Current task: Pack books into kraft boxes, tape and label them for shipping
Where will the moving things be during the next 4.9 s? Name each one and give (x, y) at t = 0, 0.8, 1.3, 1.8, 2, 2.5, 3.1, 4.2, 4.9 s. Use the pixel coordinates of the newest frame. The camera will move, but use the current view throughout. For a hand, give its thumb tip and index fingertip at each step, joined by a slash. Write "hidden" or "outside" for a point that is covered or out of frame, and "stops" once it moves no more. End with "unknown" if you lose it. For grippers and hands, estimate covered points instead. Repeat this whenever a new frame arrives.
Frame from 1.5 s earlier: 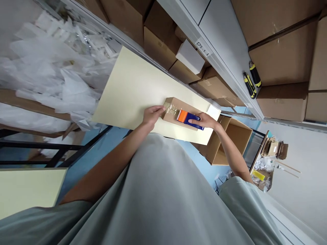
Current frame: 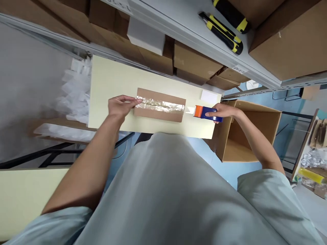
small kraft box: (160, 105) (160, 105) (160, 105) (160, 105) (160, 105) (145, 106) (150, 110) (147, 109) (146, 109)
orange and blue tape dispenser: (207, 113) (197, 118) (188, 122) outside outside outside outside outside outside
left hand: (144, 99)/(136, 100) (146, 101)/(136, 101) (119, 96)/(112, 89) (126, 18)/outside (118, 31)/(132, 9) (127, 103)/(124, 94) (129, 106)/(124, 97) (134, 115)/(115, 102) (132, 62)/(134, 41)
right hand: (203, 118)/(212, 121) (191, 120)/(193, 121) (187, 121)/(189, 126) outside outside (156, 103)/(175, 97) (162, 113)/(176, 110) (172, 118)/(169, 110) (163, 4)/outside

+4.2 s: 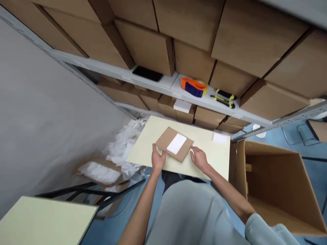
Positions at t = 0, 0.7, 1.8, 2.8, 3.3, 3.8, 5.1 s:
orange and blue tape dispenser: (194, 87) (192, 86) (186, 170) (202, 176) (204, 191) (207, 166) (199, 162)
left hand: (165, 149)/(156, 140) (183, 112)/(185, 106) (173, 172)/(172, 160) (188, 188)/(192, 190) unknown
right hand: (191, 151)/(189, 145) (194, 94)/(195, 87) (185, 184)/(189, 175) (205, 184)/(202, 179) (207, 194)/(207, 193) (208, 177)/(208, 171) (198, 170)/(201, 167)

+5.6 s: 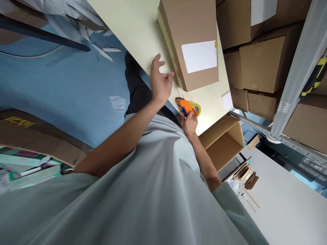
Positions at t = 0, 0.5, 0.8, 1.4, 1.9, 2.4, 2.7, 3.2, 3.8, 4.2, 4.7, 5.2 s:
small kraft box: (190, 44) (193, 41) (192, 50) (189, 55) (193, 55) (177, 41) (178, 42) (178, 42) (180, 46) (184, 46) (187, 53) (183, 47)
orange and blue tape dispenser: (188, 108) (183, 106) (178, 107) (206, 103) (209, 95) (176, 88) (173, 95) (211, 108) (211, 87) (177, 93) (193, 111) (204, 86)
left hand: (176, 71)/(169, 62) (193, 74)/(180, 50) (189, 73)/(179, 55) (190, 78)/(179, 64) (191, 78)/(180, 62) (179, 19)/(173, 14) (182, 23)/(172, 11) (182, 22)/(173, 11) (186, 23)/(179, 13) (198, 71)/(193, 67) (191, 88)/(188, 82) (183, 86)/(188, 81)
right hand: (183, 113)/(187, 112) (177, 112)/(181, 112) (176, 115)/(175, 110) (204, 109)/(205, 104) (210, 101)/(204, 100) (178, 97)/(168, 89) (175, 104)/(166, 96) (213, 114)/(205, 110) (212, 96)/(206, 92) (177, 101)/(171, 93) (197, 115)/(189, 108) (203, 91)/(200, 86)

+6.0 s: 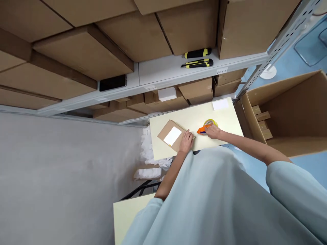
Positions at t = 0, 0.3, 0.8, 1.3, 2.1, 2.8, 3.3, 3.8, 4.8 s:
small kraft box: (174, 135) (176, 137) (172, 143) (176, 150) (179, 134) (176, 136) (174, 139) (178, 131) (196, 120)
orange and blue tape dispenser: (206, 128) (208, 131) (196, 115) (152, 62) hidden hidden (159, 68) stops
left hand: (192, 139)/(194, 137) (194, 141)/(196, 139) (193, 135)/(192, 128) (168, 88)/(156, 66) (192, 141)/(188, 134) (193, 139)/(188, 131) (172, 121)/(176, 125) (171, 131)/(176, 132) (191, 133)/(187, 132)
right hand: (208, 134)/(206, 131) (209, 137)/(208, 134) (196, 120)/(198, 114) (157, 71)/(159, 67) (199, 139)/(199, 134) (193, 135)/(193, 137) (195, 140)/(191, 141) (197, 128)/(201, 127) (212, 128)/(210, 120)

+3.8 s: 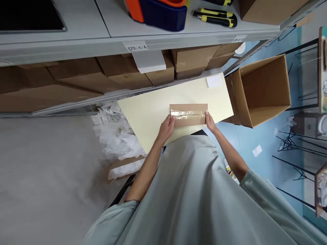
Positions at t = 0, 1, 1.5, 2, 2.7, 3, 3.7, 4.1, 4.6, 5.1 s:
small kraft box: (189, 115) (196, 101) stops
white shipping label: (215, 81) (215, 81) (215, 81) (211, 80) (214, 77) (205, 80) (208, 79) (230, 89) (237, 109) (261, 87)
left hand: (175, 115)/(176, 116) (192, 115)/(184, 114) (216, 84)/(210, 80) (209, 85)/(209, 86) (211, 76)/(205, 79) (202, 75)/(203, 79) (205, 75)/(206, 79) (226, 82)/(218, 91) (240, 95)/(227, 104) (259, 106)/(251, 109)
right hand: (207, 109)/(202, 107) (212, 108)/(207, 99) (221, 82)/(219, 82) (218, 81)/(215, 81) (218, 79)/(214, 80) (211, 84)/(206, 77) (211, 85)/(204, 77) (210, 81)/(210, 77) (242, 111)/(235, 113) (262, 92)/(251, 96)

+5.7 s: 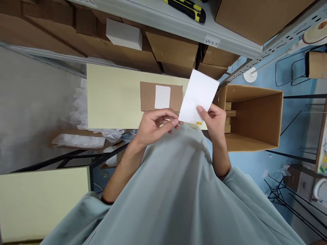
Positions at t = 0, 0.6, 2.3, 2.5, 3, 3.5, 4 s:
white shipping label: (199, 97) (180, 124) (85, 109) (99, 100) (140, 104) (158, 110) (157, 100)
left hand: (182, 122)/(178, 123) (177, 120)/(174, 122) (38, 79)/(64, 88) (66, 83)/(106, 103) (129, 94)/(132, 98) (161, 104)/(156, 105) (149, 92)/(146, 96)
right hand: (196, 105)/(194, 110) (180, 113)/(180, 114) (87, 117)/(98, 122) (96, 124)/(100, 125) (149, 124)/(149, 125) (165, 102)/(167, 107) (164, 95)/(167, 99)

